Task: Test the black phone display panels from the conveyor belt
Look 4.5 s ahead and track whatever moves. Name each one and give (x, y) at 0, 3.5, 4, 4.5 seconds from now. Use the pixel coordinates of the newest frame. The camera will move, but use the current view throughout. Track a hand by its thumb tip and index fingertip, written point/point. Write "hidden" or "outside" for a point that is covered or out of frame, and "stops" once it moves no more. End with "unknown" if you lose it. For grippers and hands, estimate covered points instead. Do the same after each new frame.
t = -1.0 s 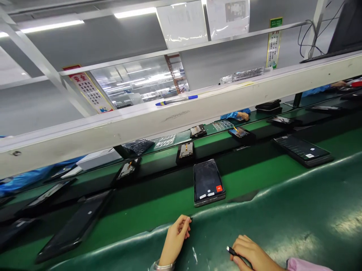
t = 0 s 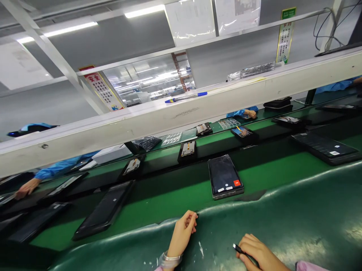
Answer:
black tablet with small white sticker: (106, 209) hidden (141, 231) outside
black cable plug: (242, 252) hidden hidden (249, 228)

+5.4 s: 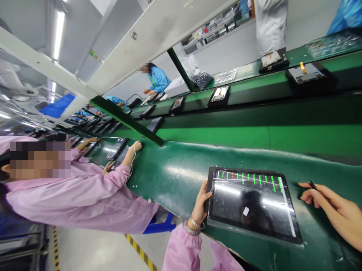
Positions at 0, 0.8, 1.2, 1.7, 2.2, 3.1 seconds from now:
black tablet with small white sticker: (252, 204) (252, 203) (252, 204) (252, 203) (250, 204) (245, 119)
black cable plug: (313, 187) (311, 187) (311, 189) (312, 190) (313, 191) (323, 186)
left hand: (211, 192)/(212, 181) (213, 190)/(213, 183) (218, 192)/(214, 184) (209, 188)/(211, 182) (211, 188)/(213, 184) (238, 138)/(236, 138)
right hand: (312, 193)/(302, 187) (312, 193)/(301, 189) (312, 195)/(305, 197) (287, 204)/(272, 194) (315, 199)/(298, 191) (325, 192)/(307, 189)

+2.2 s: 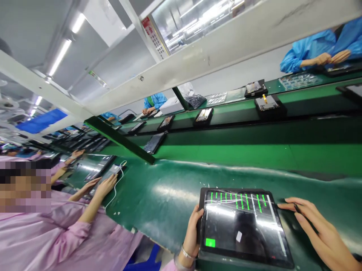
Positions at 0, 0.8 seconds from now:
black tablet with small white sticker: (243, 227) (235, 138)
black cable plug: (297, 209) (306, 203)
left hand: (203, 211)/(206, 206) (230, 156)/(228, 155)
right hand: (299, 217)/(285, 210) (308, 209)/(294, 206)

